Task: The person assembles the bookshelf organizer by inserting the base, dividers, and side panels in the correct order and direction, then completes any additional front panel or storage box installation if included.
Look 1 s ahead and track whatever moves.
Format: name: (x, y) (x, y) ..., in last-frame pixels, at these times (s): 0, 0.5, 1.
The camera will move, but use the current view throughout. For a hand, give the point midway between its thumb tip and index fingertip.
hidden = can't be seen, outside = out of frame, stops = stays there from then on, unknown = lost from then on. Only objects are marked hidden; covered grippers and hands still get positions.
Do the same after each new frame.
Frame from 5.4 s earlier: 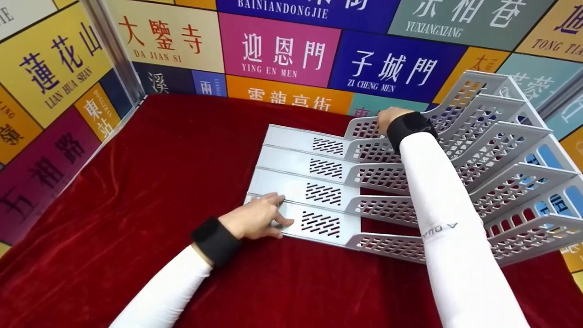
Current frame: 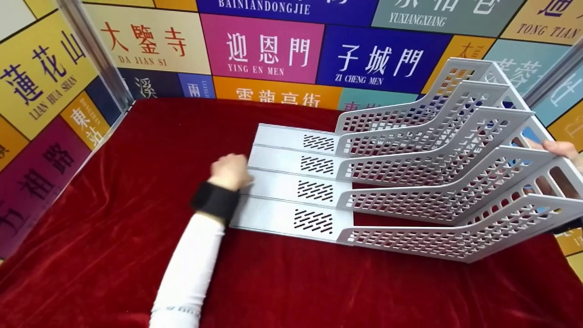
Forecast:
gray perforated divider rack: hidden (448, 163) (436, 162)
left hand: (253, 173) (246, 181) (243, 180)

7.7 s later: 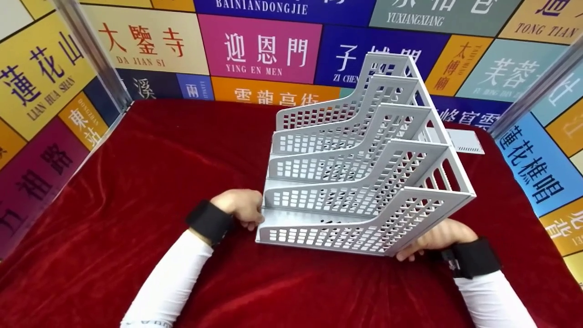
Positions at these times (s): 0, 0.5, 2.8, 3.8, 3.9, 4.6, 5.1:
gray perforated divider rack: (370, 166) (363, 160) (357, 163) (383, 159) (383, 154) (324, 150) (332, 153)
large gray slotted panel: (321, 184) (320, 183) (316, 182) (309, 154) (304, 145) (238, 118) (275, 123)
left hand: (263, 220) (264, 220) (265, 204) (281, 169) (279, 157) (246, 120) (278, 102)

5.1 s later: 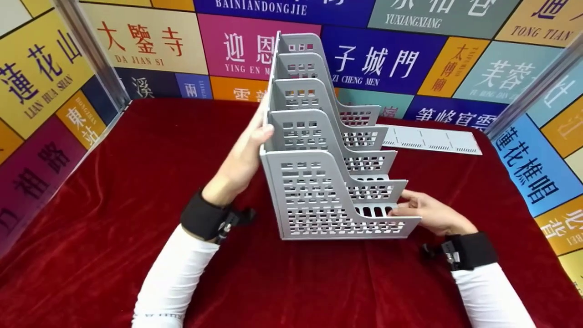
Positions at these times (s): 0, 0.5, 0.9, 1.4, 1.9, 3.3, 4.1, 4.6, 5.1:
gray perforated divider rack: (330, 153) (337, 156) (338, 156) (338, 157) (337, 157) (338, 157) (340, 159) (340, 158) (333, 158)
large gray slotted panel: (273, 123) (281, 124) (287, 126) (286, 128) (283, 128) (282, 128) (285, 113) stops
left hand: (277, 102) (293, 96) (309, 96) (304, 101) (295, 59) (301, 43) (307, 157) (300, 155) (311, 162)
right hand: (391, 202) (389, 213) (390, 216) (391, 219) stops

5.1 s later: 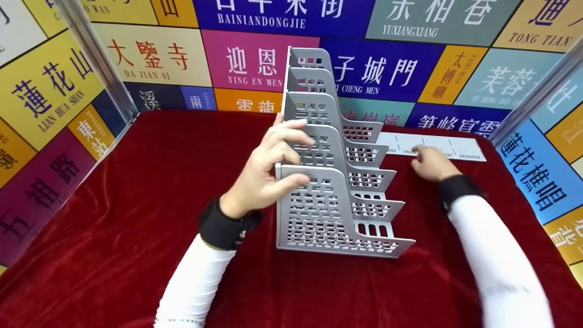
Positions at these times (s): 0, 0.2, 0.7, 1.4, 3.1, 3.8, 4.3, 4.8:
narrow gray front panel: (429, 145) (429, 145) (429, 145) (430, 134) (436, 175) (430, 172) (424, 171) (405, 170)

